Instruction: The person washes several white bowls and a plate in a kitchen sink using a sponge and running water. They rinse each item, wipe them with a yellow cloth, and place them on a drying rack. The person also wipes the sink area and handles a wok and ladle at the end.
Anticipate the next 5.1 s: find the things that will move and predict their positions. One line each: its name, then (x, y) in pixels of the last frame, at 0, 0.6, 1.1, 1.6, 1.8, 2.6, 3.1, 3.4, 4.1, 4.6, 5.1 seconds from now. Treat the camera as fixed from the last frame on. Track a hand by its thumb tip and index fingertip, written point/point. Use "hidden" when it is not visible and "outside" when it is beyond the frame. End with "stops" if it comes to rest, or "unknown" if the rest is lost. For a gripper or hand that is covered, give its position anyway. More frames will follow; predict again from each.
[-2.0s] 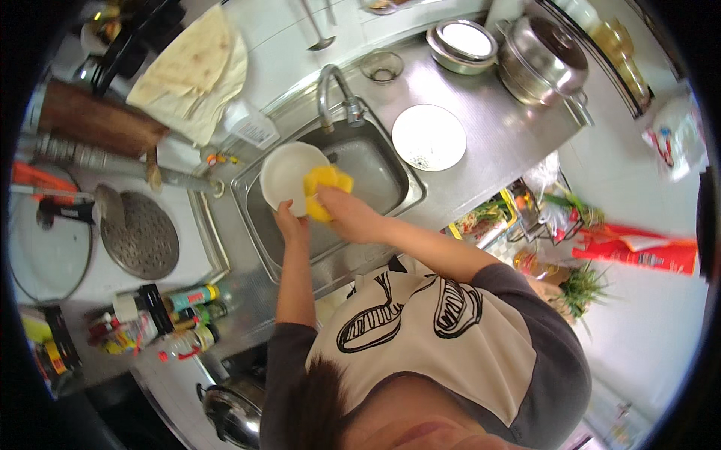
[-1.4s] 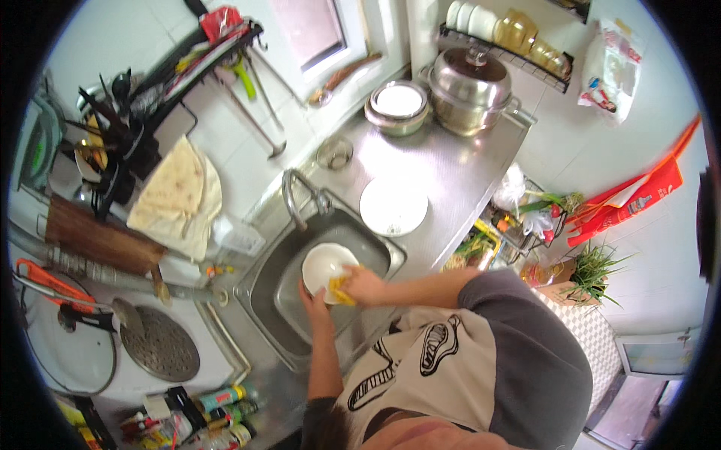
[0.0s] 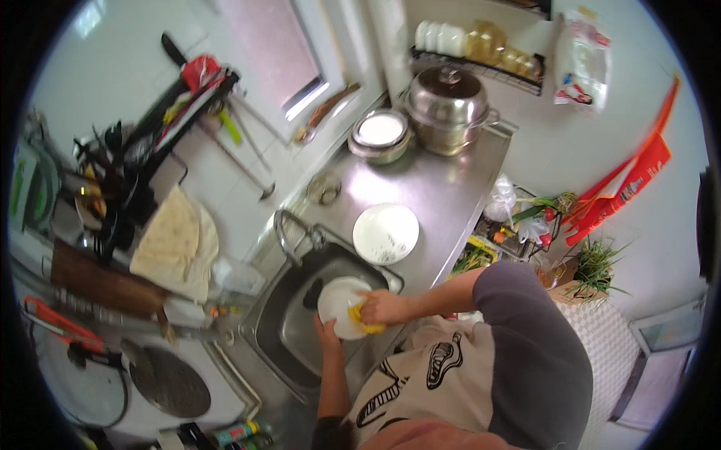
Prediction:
white bowl with green leaf pattern: (344, 306) (344, 312) (332, 309) (340, 295) (338, 300) (383, 290) (430, 209) (436, 63) (457, 27) (457, 31) hidden
yellow cloth: (364, 316) (374, 313) (380, 280) (345, 311) (373, 325) (427, 292) (469, 219) (497, 205) (497, 219) (497, 218) (502, 213)
left hand: (334, 318)/(321, 308) (310, 311)/(335, 305) (301, 316)/(322, 304) (317, 316)/(334, 304) (308, 313)/(323, 294) (337, 294)/(356, 284) (418, 234)/(394, 207) (412, 73)/(404, 78) (448, 24)/(433, 36) (459, 37)/(437, 45) (428, 63)/(415, 58)
right hand: (372, 318)/(367, 319) (371, 330)/(360, 319) (374, 258)/(369, 270) (363, 339)/(345, 327) (389, 341)/(371, 335) (418, 269)/(405, 271) (464, 203)/(459, 205) (495, 192)/(493, 195) (497, 206)/(493, 210) (496, 205)/(493, 208) (502, 200)/(498, 204)

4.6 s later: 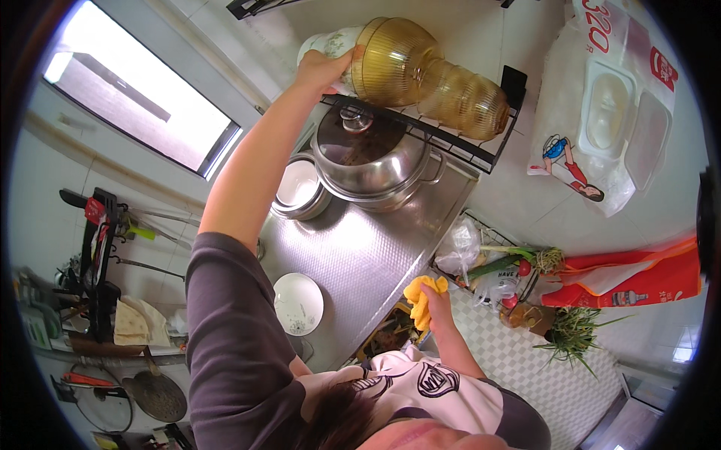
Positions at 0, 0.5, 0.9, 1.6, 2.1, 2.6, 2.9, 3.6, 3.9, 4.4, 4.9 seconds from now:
white bowl with green leaf pattern: (344, 51) hidden hidden (344, 67) stops
yellow cloth: (422, 299) (425, 299) (405, 319) (310, 348) (306, 329) (275, 349) (352, 306) (348, 349) (378, 325) (448, 337) (493, 314)
white plate with dandelion print: (297, 304) (297, 304) (297, 304) (289, 313) (289, 329) (280, 326) (288, 323) (311, 309) (281, 280) outside outside
left hand: (362, 51)/(338, 68) (315, 110)/(303, 101) (317, 326)/(325, 329) (300, 340)/(307, 336) (282, 350)/(284, 343) (252, 342)/(267, 333) (259, 337)/(270, 329) (283, 322)/(292, 317) (246, 300)/(257, 297) unknown
right hand: (423, 285)/(424, 283) (426, 285)/(426, 282) (403, 305)/(402, 302) (309, 341)/(308, 327) (296, 329)/(308, 313) (283, 371)/(275, 360) (361, 290)/(348, 288) (339, 322)/(325, 318) (395, 312)/(370, 303) (471, 326)/(454, 316) (516, 305)/(502, 292)

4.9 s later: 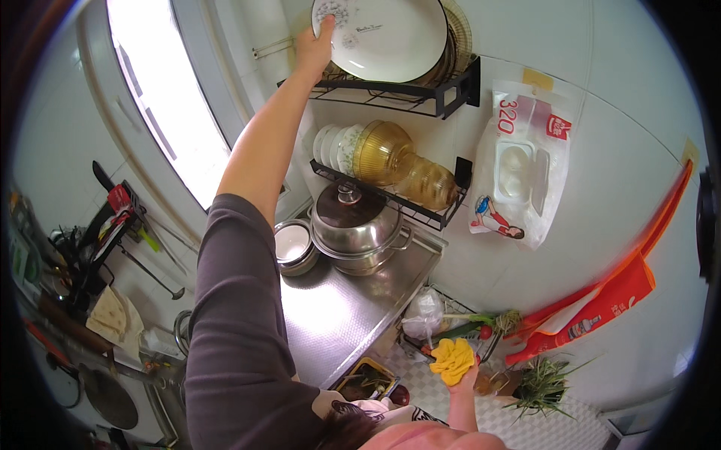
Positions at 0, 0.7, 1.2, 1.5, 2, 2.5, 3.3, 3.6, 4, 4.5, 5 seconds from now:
yellow cloth: (453, 360) (435, 344) (409, 277) (329, 312) (282, 390) outside (195, 438) (181, 419) (183, 434) (190, 449) (190, 449)
left hand: (332, 18)/(334, 27) (336, 22)/(334, 24) (224, 330)/(227, 329) outside outside outside outside outside outside unknown
right hand: (474, 351)/(460, 340) (460, 334)/(445, 327) (408, 287)/(407, 273) (315, 329)/(315, 313) (293, 409)/(281, 395) outside (201, 434)/(187, 425) (191, 417)/(182, 412) (198, 442)/(186, 437) outside outside

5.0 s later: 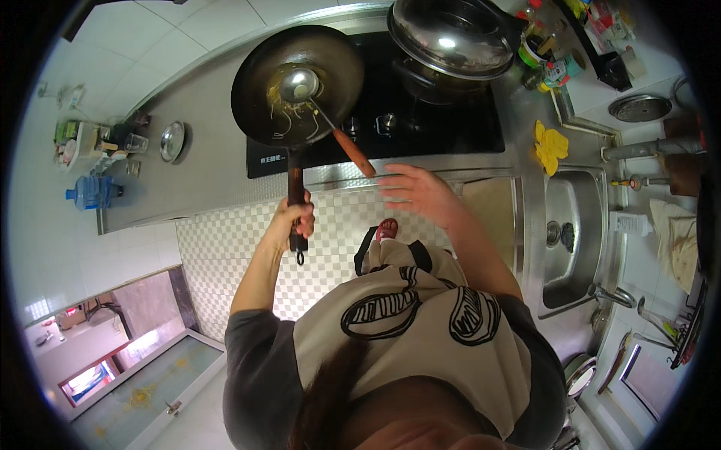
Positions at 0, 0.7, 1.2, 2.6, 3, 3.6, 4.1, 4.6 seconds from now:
black wok: (297, 87) (494, 192) (564, 181) (563, 218) (557, 238) (553, 256) stops
metal ladle with wooden handle: (321, 112) (542, 259) (589, 285) (589, 289) (594, 300) (595, 289) (580, 226) (563, 207)
left hand: (310, 209)/(306, 202) (416, 305)/(418, 293) (501, 228)/(503, 219) (531, 234)/(530, 229) (544, 272)/(541, 271) (549, 309)/(545, 316) (537, 229)/(534, 229) (526, 200)/(521, 200)
right hand: (411, 167)/(387, 169) (526, 316)/(538, 292) (542, 327)/(557, 320) (552, 307)/(547, 298) (558, 318)/(551, 308) (559, 307)/(555, 299) (584, 304)/(587, 305) (582, 303)/(583, 302)

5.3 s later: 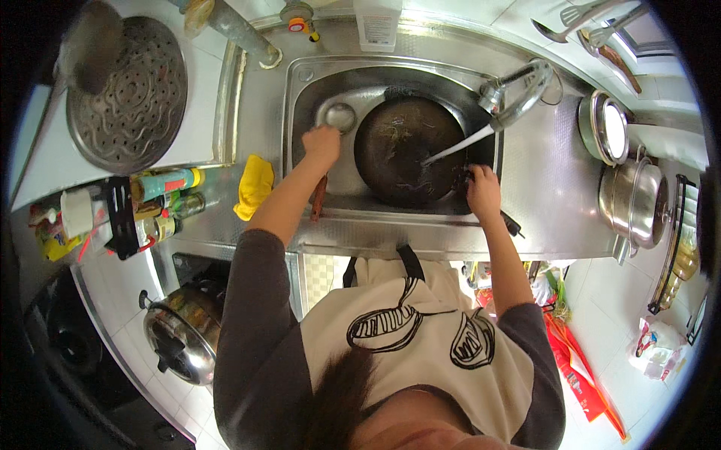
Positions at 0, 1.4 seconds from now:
black wok: (410, 151) (412, 131)
left hand: (335, 144)/(331, 142) (309, 118)/(299, 116)
right hand: (473, 181)/(471, 169) (465, 250)/(470, 245)

